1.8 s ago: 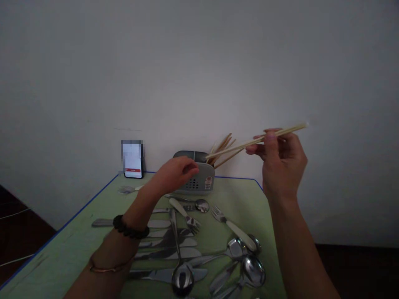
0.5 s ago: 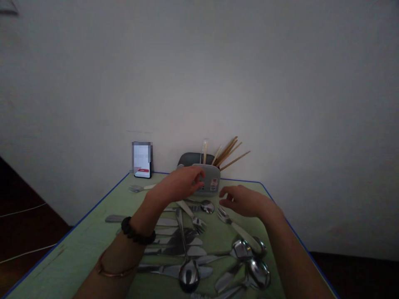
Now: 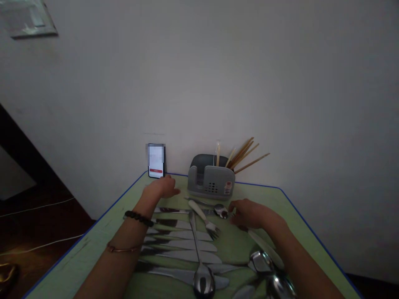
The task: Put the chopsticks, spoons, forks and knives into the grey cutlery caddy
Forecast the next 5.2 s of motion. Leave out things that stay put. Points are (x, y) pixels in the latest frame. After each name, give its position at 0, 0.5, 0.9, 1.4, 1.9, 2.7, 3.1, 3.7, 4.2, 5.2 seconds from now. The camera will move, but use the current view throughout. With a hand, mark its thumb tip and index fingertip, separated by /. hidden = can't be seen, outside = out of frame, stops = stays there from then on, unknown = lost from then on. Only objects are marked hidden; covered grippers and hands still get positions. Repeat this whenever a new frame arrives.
white-handled fork: (166, 192) (169, 194) (196, 197) (221, 190) (238, 180) (233, 179) (230, 179) (211, 152) (207, 136) hidden
left hand: (179, 191)/(173, 187) (168, 198)/(169, 194) (206, 198)/(204, 195) (226, 194)/(216, 198) (221, 188)/(219, 192) (221, 191)/(218, 190) (221, 192)/(216, 193) (204, 156)/(208, 164) (198, 161)/(199, 161) (193, 173)/(192, 170)
right hand: (235, 219)/(229, 214) (232, 221)/(228, 212) (225, 198)/(222, 199) (235, 177)/(237, 180) (247, 167)/(246, 176) (250, 176)/(243, 172) (245, 177)/(240, 171) (220, 141)/(220, 145) (210, 135)/(208, 133) (207, 159)/(205, 159)

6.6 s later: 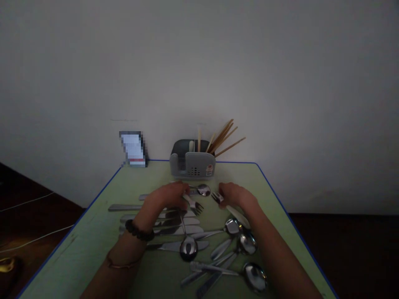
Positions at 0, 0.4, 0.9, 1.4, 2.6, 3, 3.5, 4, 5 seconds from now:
white-handled fork: (232, 211) (232, 211) hidden hidden (219, 175) (224, 169) (217, 165) (211, 167) (183, 148)
left hand: (183, 206)/(188, 194) (198, 228)/(200, 209) (195, 217)/(199, 198) (192, 215)/(196, 198) (194, 169)/(197, 170) (207, 180)/(205, 185) (197, 172)/(196, 179) (197, 172)/(198, 178) (177, 163)/(179, 153)
right hand: (224, 207)/(221, 193) (214, 197)/(216, 186) (210, 227)/(210, 201) (211, 231)/(208, 203) (214, 175)/(215, 170) (232, 148)/(231, 156) (224, 152)/(222, 159) (219, 156)/(219, 158) (180, 145)/(182, 140)

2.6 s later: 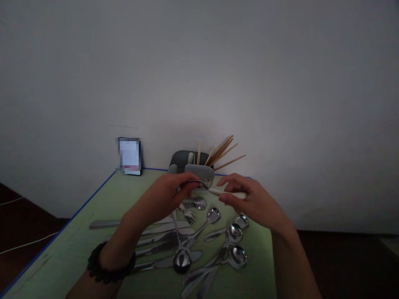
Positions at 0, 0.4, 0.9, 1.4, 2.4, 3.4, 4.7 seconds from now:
white-handled fork: (220, 192) (226, 186) (218, 181) (211, 183) (181, 159) (180, 161) (184, 164)
left hand: (196, 185)/(198, 186) (208, 197)/(205, 202) (198, 188)/(195, 195) (198, 187)/(198, 193) (175, 176)/(179, 165) (175, 176)/(179, 166) (178, 184)/(180, 176)
right hand: (217, 194)/(218, 187) (237, 168)/(234, 174) (229, 171)/(225, 177) (223, 174)/(222, 175) (179, 157)/(182, 151) (180, 156)/(184, 153) (202, 209)/(202, 206)

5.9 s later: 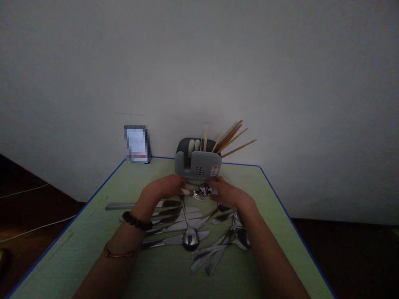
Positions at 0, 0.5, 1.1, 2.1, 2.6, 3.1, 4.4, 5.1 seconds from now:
white-handled fork: (188, 193) (186, 195) (189, 195) (192, 199) (189, 193) (189, 193) (187, 187) (190, 182)
long steel soup spoon: (186, 218) (186, 218) (190, 217) (190, 218) (182, 204) (188, 201) stops
left hand: (180, 192)/(182, 192) (173, 200)/(180, 196) (180, 197)/(184, 194) (177, 211)/(186, 206) (181, 203)/(181, 201) (192, 229)/(199, 202) (175, 192)/(181, 182) (180, 179)/(183, 174)
right hand: (212, 195)/(205, 181) (217, 203)/(214, 192) (226, 201)/(221, 196) (217, 203)/(214, 197) (225, 199)/(219, 193) (213, 212)/(216, 193) (199, 197)/(199, 191) (194, 191)/(195, 190)

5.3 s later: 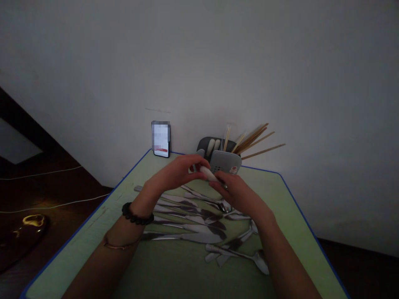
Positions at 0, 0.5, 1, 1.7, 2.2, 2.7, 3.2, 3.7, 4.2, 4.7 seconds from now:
white-handled fork: (213, 179) (227, 174) (222, 168) (208, 138) (203, 148) stops
small steel spoon: (223, 216) (223, 216) (223, 216) (223, 216) (223, 216) (223, 216) (223, 216) (227, 215) (235, 191) (232, 195)
left hand: (207, 176)/(207, 168) (204, 167)/(202, 167) (206, 172)/(201, 182) (198, 169)/(197, 150) (196, 171)/(195, 152) (195, 176)/(197, 166) (195, 202)/(199, 198) (198, 199)/(199, 196) (215, 191)/(208, 199) (218, 182)/(210, 187)
right hand: (210, 183)/(213, 186) (224, 176)/(225, 174) (229, 167)/(229, 166) (207, 129)/(205, 124) (203, 143)/(202, 139) (211, 144)/(210, 141) (242, 209)/(236, 198) (243, 215)/(237, 208) (244, 187)/(244, 193) (230, 198)/(230, 208)

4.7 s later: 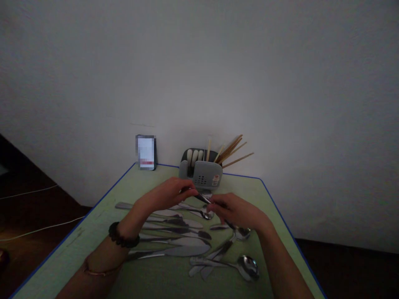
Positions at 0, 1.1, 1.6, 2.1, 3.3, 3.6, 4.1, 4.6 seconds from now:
small steel spoon: (209, 203) (210, 201) (219, 203) (219, 205) (220, 206) (219, 206) (218, 202) (218, 199)
left hand: (197, 191)/(191, 196) (190, 195)/(189, 201) (176, 205)/(178, 200) (173, 211)/(179, 207) (173, 203)/(176, 203) stops
right hand: (208, 206)/(210, 216) (213, 204)/(215, 211) (224, 207)/(222, 211) (225, 209)/(220, 209) (226, 209)/(220, 210) (225, 209)/(220, 211) (224, 205)/(220, 206) (216, 200)/(217, 202)

